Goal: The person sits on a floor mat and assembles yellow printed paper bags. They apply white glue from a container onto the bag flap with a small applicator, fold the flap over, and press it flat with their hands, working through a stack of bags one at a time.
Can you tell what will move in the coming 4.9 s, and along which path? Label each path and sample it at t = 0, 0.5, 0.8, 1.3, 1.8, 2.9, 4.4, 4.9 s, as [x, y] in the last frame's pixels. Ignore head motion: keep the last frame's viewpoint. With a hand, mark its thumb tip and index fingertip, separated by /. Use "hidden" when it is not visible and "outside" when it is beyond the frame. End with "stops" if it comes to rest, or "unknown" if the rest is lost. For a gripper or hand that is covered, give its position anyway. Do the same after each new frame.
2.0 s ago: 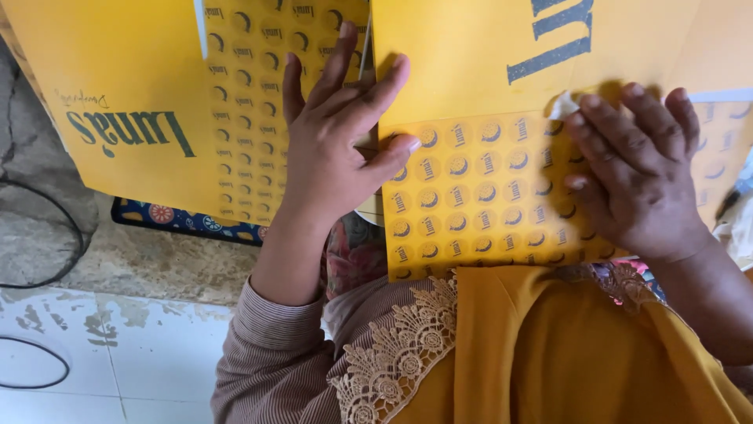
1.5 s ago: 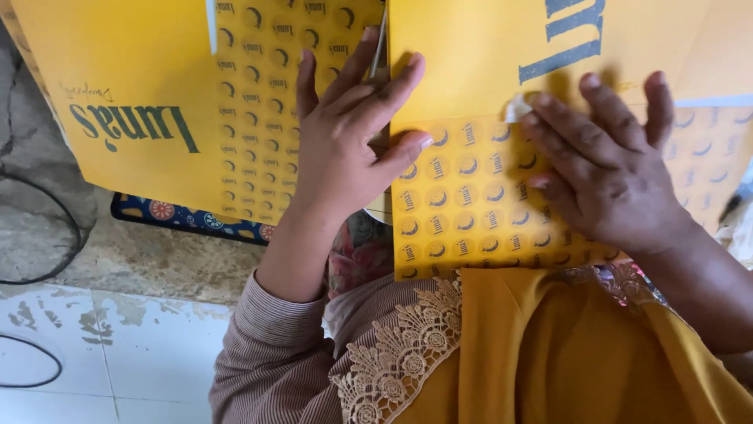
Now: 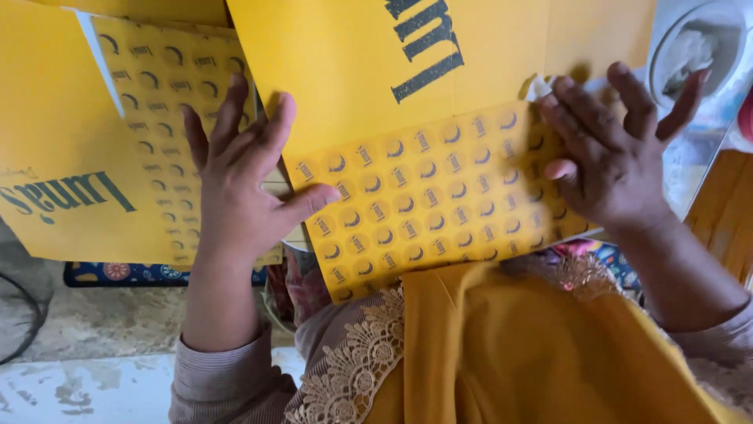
small white wad of tissue: [538, 88] [417, 139] [318, 157] [416, 124] [465, 162] [444, 148] [438, 149] [433, 146]
left hand: [346, 192]/[294, 102] [355, 191]/[297, 106] [354, 192]/[300, 103] [352, 190]/[289, 105] [340, 180]/[281, 105] [350, 174]/[280, 107] stops
right hand: [534, 168]/[538, 100] [434, 211]/[422, 135] [352, 231]/[319, 155] [424, 177]/[414, 130] [444, 184]/[437, 164] [440, 184]/[436, 152] [434, 185]/[432, 153] [430, 184]/[428, 151]

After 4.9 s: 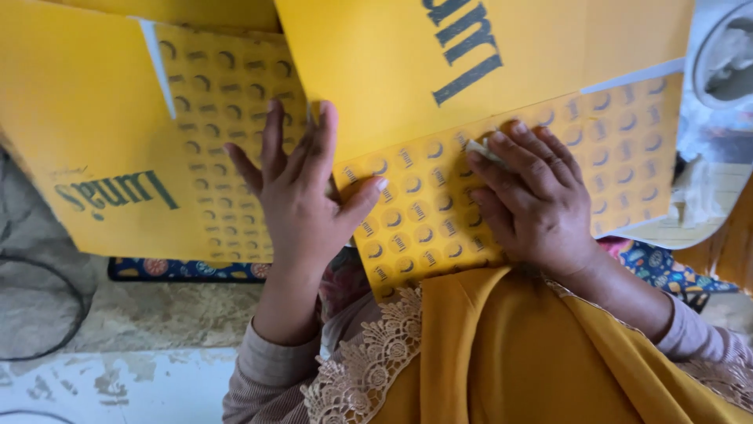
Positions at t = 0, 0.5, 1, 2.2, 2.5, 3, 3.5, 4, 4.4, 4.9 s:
small white wad of tissue: [480, 150] [474, 152] [469, 154] [485, 152] [484, 151] [483, 152] [484, 151] [480, 155] [483, 121] [534, 100]
left hand: [391, 175]/[330, 110] [481, 159]/[492, 92] [477, 124]/[488, 73] [476, 130]/[486, 76] [474, 131]/[484, 77] [475, 129]/[485, 77] [475, 129]/[485, 76] [478, 131]/[483, 75] stops
right hand: [476, 188]/[475, 154] [470, 190]/[471, 159] [468, 190]/[464, 160] [481, 181]/[478, 153] [480, 180]/[478, 154] [480, 180]/[478, 155] [479, 182]/[477, 156] [506, 174]/[501, 158] [505, 149]/[497, 122] [551, 127]/[538, 104]

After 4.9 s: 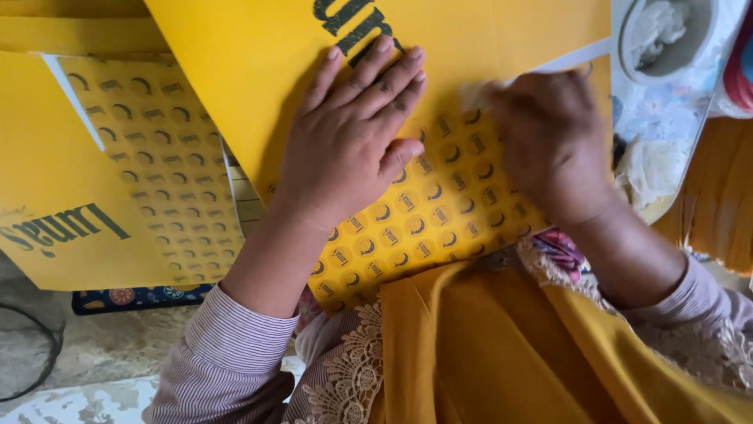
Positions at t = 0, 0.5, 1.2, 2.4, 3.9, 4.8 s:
small white wad of tissue: [475, 95] [465, 165] [473, 129] [461, 141] [466, 115] [410, 150]
left hand: [424, 138]/[422, 73] [425, 134]/[421, 70] [418, 132]/[418, 65] [443, 138]/[416, 62] [451, 142]/[410, 47] [314, 204]/[272, 133]
right hand: [496, 122]/[479, 100] [500, 174]/[476, 152] [497, 137]/[486, 118] [490, 150]/[481, 130] [491, 105]/[465, 96] [435, 141]/[421, 141]

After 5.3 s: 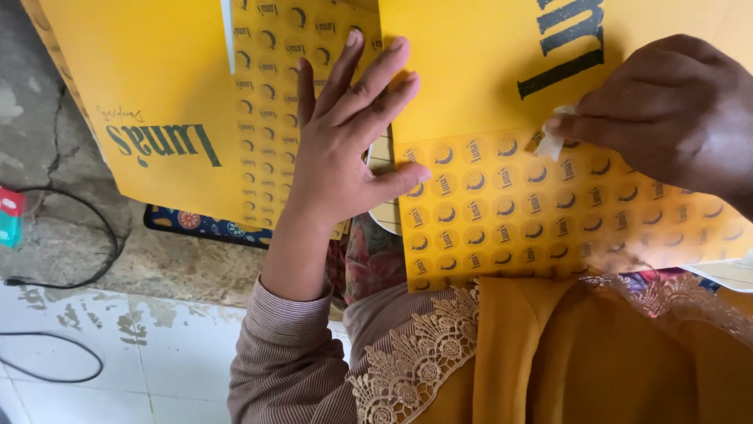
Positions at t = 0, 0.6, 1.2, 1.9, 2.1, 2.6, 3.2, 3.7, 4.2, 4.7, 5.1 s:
yellow printed paper bag: [579, 100] [579, 100] [579, 100] [579, 100] [579, 100] [579, 100] [600, 99] [591, 89] [595, 82] stops
small white wad of tissue: [552, 135] [468, 155] [451, 149] [426, 150] [544, 129] [656, 121] [661, 114] [652, 110] [541, 185] [543, 186] [552, 179]
left hand: [439, 162]/[422, 84] [447, 167]/[424, 78] [432, 163]/[375, 43] [428, 173]/[365, 50] [425, 169]/[364, 51] [433, 159]/[385, 76] [451, 189]/[410, 92] [450, 161]/[407, 70] [562, 146]/[603, 46] [571, 153]/[598, 41] [562, 132]/[592, 32]
right hand: [584, 124]/[563, 120] [500, 139]/[472, 137] [500, 144]/[464, 130] [465, 153]/[447, 135] [586, 149]/[563, 117] [693, 115]/[675, 109] [697, 117]/[684, 98] [683, 107]/[676, 95] [566, 178]/[568, 163] [563, 184]/[566, 168] [573, 183]/[577, 166]

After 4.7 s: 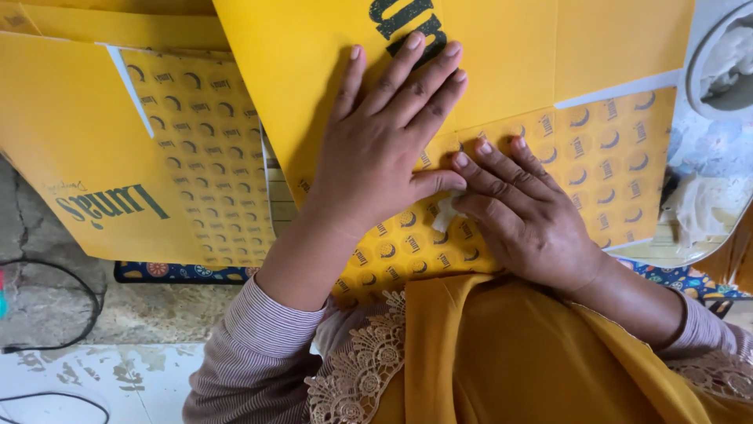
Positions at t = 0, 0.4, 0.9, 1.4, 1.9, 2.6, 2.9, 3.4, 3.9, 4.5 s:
small white wad of tissue: [445, 213] [448, 207] [440, 207] [439, 208] [439, 209] [442, 208] [445, 207] [420, 229] stops
left hand: [468, 177]/[462, 73] [456, 159]/[453, 67] [463, 162]/[447, 59] [459, 173]/[448, 59] [458, 170]/[453, 57] [456, 172]/[450, 55] [421, 195]/[382, 84] [401, 195]/[382, 82] [387, 161]/[344, 91] [301, 182]/[244, 143]
right hand: [464, 209]/[462, 194] [470, 208]/[467, 193] [459, 202]/[464, 183] [455, 214]/[463, 187] [455, 212]/[462, 186] [456, 211]/[463, 185] [461, 211]/[468, 195] [432, 227]/[442, 210] stops

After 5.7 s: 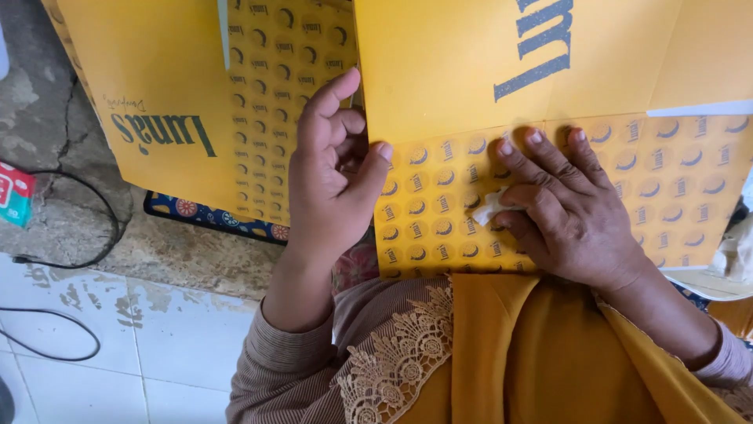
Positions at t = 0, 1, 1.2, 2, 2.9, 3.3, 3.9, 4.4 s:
small white wad of tissue: [491, 208] [484, 208] [482, 188] [481, 197] [450, 205] [451, 206] [459, 200] [553, 165]
left hand: [387, 151]/[350, 77] [412, 157]/[388, 97] [406, 158]/[388, 97] [407, 162]/[387, 96] [409, 161]/[389, 94] [408, 161]/[389, 94] [404, 157]/[387, 97] [402, 155]/[387, 93]
right hand: [494, 207]/[513, 201] [494, 204]/[502, 195] [497, 176]/[509, 183] [492, 190]/[501, 191] [461, 197]/[470, 193] [460, 199]/[471, 194] [470, 196]/[481, 193] [557, 173]/[570, 168]

